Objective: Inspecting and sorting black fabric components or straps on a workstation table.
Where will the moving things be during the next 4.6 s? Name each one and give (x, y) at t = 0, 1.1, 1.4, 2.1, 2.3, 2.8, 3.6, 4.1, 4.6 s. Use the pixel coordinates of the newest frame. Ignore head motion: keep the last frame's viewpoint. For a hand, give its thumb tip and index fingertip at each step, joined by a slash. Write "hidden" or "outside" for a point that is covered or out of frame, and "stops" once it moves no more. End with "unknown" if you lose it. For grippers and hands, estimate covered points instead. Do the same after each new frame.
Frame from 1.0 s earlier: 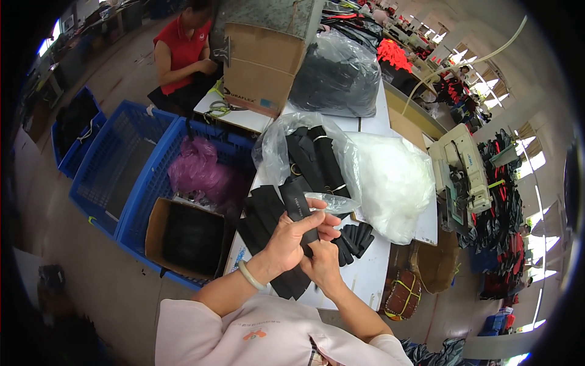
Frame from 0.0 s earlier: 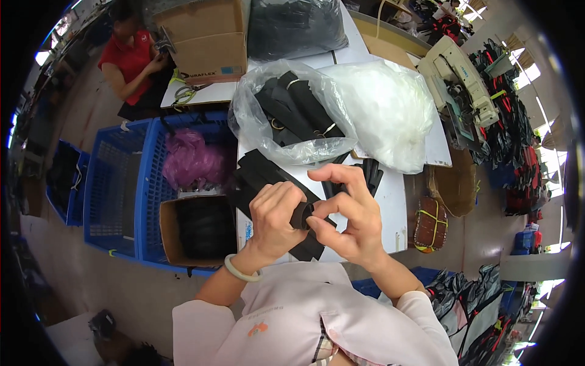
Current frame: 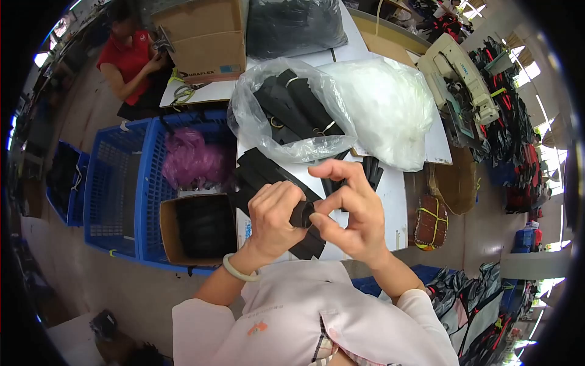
black printed handle sleeve: (299, 214) (285, 214) (291, 216) (301, 199) (283, 204) (288, 208) hidden hidden hidden
flat black webbing strap: (308, 212) (312, 217) (314, 212) (301, 205) (293, 217) (291, 211) hidden hidden hidden
black printed handle sleeve: hidden hidden hidden hidden hidden (363, 189) (321, 198) (310, 193) (282, 185)
left hand: (310, 206)/(298, 202) (305, 218)/(292, 209) (318, 222)/(303, 216) (309, 213)/(314, 219) (292, 208)/(299, 213) (296, 212)/(289, 239) (322, 210)/(322, 211) (294, 182)/(302, 178) (283, 167)/(291, 169)
right hand: (318, 219)/(325, 212) (306, 243)/(308, 206) (316, 215)/(322, 211) (293, 175)/(294, 176) (300, 189)/(299, 189) (363, 191)/(368, 187) (328, 202)/(326, 188) (332, 185)/(340, 191) (303, 142)/(310, 140)

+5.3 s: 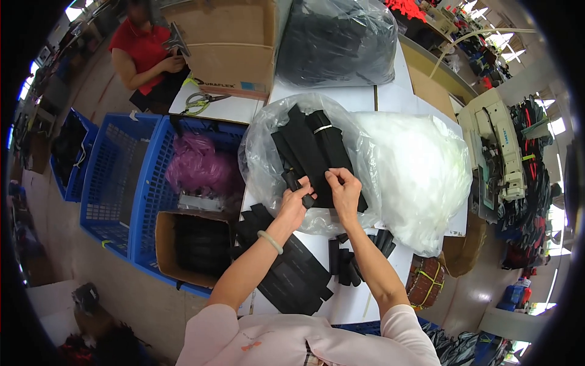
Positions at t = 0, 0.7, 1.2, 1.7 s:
black printed handle sleeve: (298, 188) (277, 257) (300, 293) (289, 290)
flat black webbing strap: (313, 162) (351, 299) (336, 323) (341, 334)
left hand: (308, 184)/(308, 178) (292, 256)/(299, 239) (314, 304)/(322, 290) (292, 270)/(297, 282)
right hand: (330, 174)/(332, 172) (339, 299)/(338, 294) (318, 312)/(336, 307) (329, 320)/(335, 319)

